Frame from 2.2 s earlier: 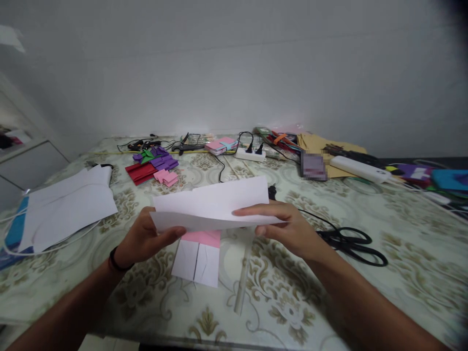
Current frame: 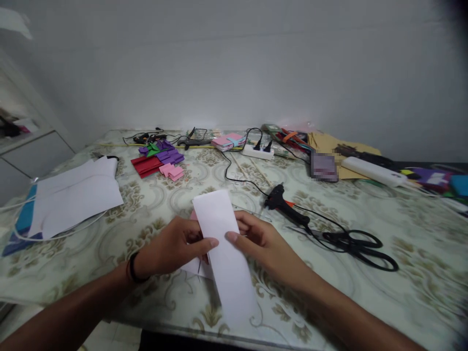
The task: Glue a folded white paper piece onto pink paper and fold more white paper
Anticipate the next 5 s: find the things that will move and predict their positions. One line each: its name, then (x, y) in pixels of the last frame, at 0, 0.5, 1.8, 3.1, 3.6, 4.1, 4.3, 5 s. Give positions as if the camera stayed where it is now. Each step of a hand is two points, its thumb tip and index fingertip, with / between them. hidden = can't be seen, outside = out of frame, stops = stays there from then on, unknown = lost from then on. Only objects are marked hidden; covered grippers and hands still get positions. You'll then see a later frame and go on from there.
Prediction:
white paper sheet: (226, 252) (229, 259) (239, 287) (233, 296) (231, 295) (228, 282) (223, 278) (220, 267)
left hand: (217, 241)/(215, 252) (206, 219)/(203, 234) (216, 235)/(209, 254) (217, 240)/(204, 256) (215, 237)/(204, 252) (217, 243)/(208, 259) (215, 241)/(205, 257) (210, 234)/(202, 249)
right hand: (225, 233)/(217, 222) (224, 239)/(218, 231) (225, 230)/(225, 240) (231, 221)/(236, 235) (226, 229)/(239, 247) (234, 218)/(244, 236) (232, 218)/(239, 236) (228, 229)/(245, 252)

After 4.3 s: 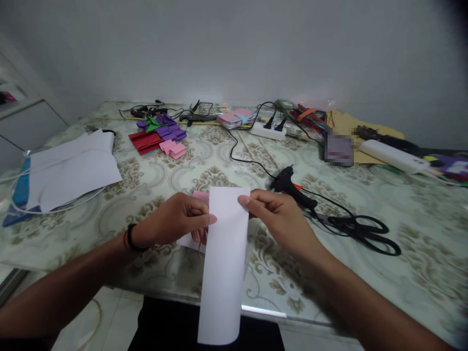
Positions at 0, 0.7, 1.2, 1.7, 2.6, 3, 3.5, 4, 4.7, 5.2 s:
white paper sheet: (224, 255) (221, 244) (219, 235) (221, 225) (224, 215) (223, 213) (223, 208) (222, 205) (226, 199) (225, 195)
left hand: (217, 220)/(206, 235) (212, 213)/(203, 227) (213, 213)/(207, 226) (213, 213)/(203, 225) (215, 216)/(207, 225) (214, 213)/(206, 224) (213, 210)/(206, 220) (211, 207)/(202, 218) (215, 216)/(216, 206) (215, 214)/(217, 199)
right hand: (237, 197)/(243, 216) (232, 208)/(247, 231) (231, 208)/(244, 231) (232, 207)/(243, 230) (233, 204)/(244, 226) (232, 206)/(244, 229) (230, 211)/(242, 234) stops

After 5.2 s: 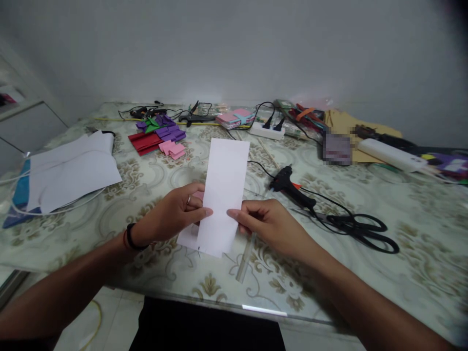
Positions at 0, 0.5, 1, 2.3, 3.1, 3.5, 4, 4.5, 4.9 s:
white paper sheet: (224, 195) (224, 190) (225, 188) (219, 175) (219, 172) (230, 190) (221, 202) (221, 203) (214, 187)
left hand: (214, 214)/(216, 199) (215, 216)/(218, 197) (214, 213)/(215, 194) (214, 203)/(210, 186) (214, 205)/(214, 188) (217, 216)/(221, 203) (216, 211)/(215, 200) (216, 212)/(219, 204) (212, 198)/(211, 193)
right hand: (228, 211)/(244, 233) (228, 212)/(243, 233) (226, 215)/(243, 236) (224, 217)/(243, 237) (224, 219)/(240, 239) (228, 210)/(234, 224) (227, 210)/(239, 227) (227, 209)/(246, 226) (224, 212)/(231, 225)

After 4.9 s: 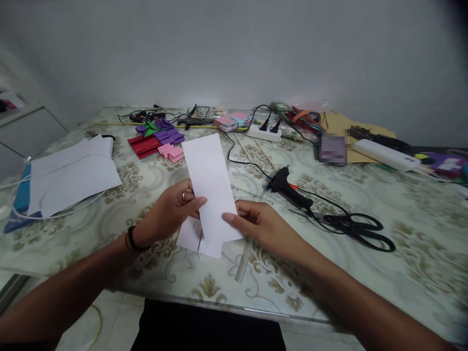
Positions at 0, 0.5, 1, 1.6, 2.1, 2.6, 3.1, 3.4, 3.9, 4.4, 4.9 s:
white paper sheet: (212, 189) (230, 240) (226, 254) (224, 256) (224, 256) (223, 267) (225, 265) (223, 263) (218, 250) (199, 210) (200, 196)
left hand: (211, 200)/(209, 195) (216, 206)/(219, 205) (215, 214)/(207, 225) (213, 211)/(204, 222) (214, 211)/(206, 222) (215, 217)/(225, 209) (215, 218)/(225, 206) (216, 214)/(214, 221) (204, 195)/(202, 202) (173, 165)/(170, 168) (172, 164)/(168, 166)
right hand: (223, 214)/(230, 226) (236, 207)/(228, 216) (228, 207)/(241, 217) (228, 211)/(241, 223) (228, 209)/(242, 223) (226, 213)/(237, 227) (228, 208)/(228, 224) (222, 214)/(224, 228) (219, 226)/(229, 238) (232, 218)/(242, 226) (246, 199)/(249, 210)

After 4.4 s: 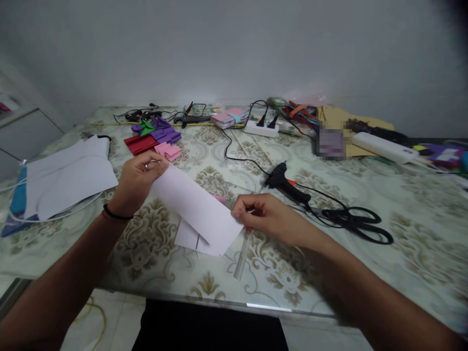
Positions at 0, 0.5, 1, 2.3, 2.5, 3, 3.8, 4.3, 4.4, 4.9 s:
white paper sheet: (196, 209) (197, 194) (217, 213) (225, 252) (227, 253) (229, 253) (199, 208) (217, 205) (218, 203) (214, 215)
left hand: (168, 164)/(166, 168) (167, 163)/(164, 165) (186, 179)/(182, 180) (203, 220)/(206, 224) (205, 222)/(208, 225) (209, 224)/(213, 225) (184, 187)/(181, 189) (200, 199)/(202, 200) (200, 201)/(204, 200) (205, 208)/(206, 215)
right hand: (229, 215)/(239, 224) (242, 196)/(246, 207) (232, 201)/(233, 205) (227, 232)/(224, 235) (227, 231)/(224, 235) (225, 231)/(223, 234) (250, 205)/(250, 208) (235, 203)/(236, 202) (236, 203)/(236, 207) (222, 215)/(222, 217)

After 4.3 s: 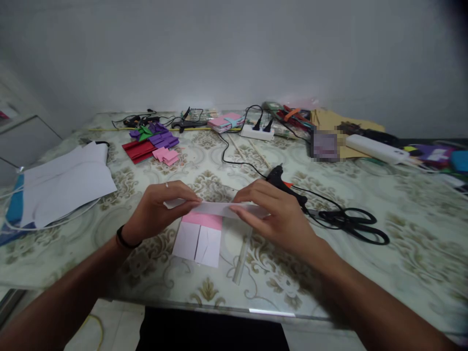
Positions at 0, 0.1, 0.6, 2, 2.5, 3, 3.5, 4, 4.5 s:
white paper sheet: (215, 209) (215, 207) (212, 219) (222, 209) (213, 217) (222, 238) (193, 215) (199, 199) (194, 204)
left hand: (198, 203)/(200, 205) (198, 205)/(201, 204) (203, 212)/(204, 219) (191, 191)/(184, 165) (193, 198)/(186, 196) (196, 205)/(193, 210) (166, 177)/(165, 179) (178, 177)/(177, 179) (182, 179)/(181, 184)
right hand: (233, 207)/(233, 206) (234, 207)/(233, 211) (219, 219)/(220, 221) (234, 198)/(233, 203) (225, 216)/(237, 231) (219, 225)/(248, 238) (233, 234)/(248, 255) (220, 222)/(219, 190) (213, 236)/(212, 188)

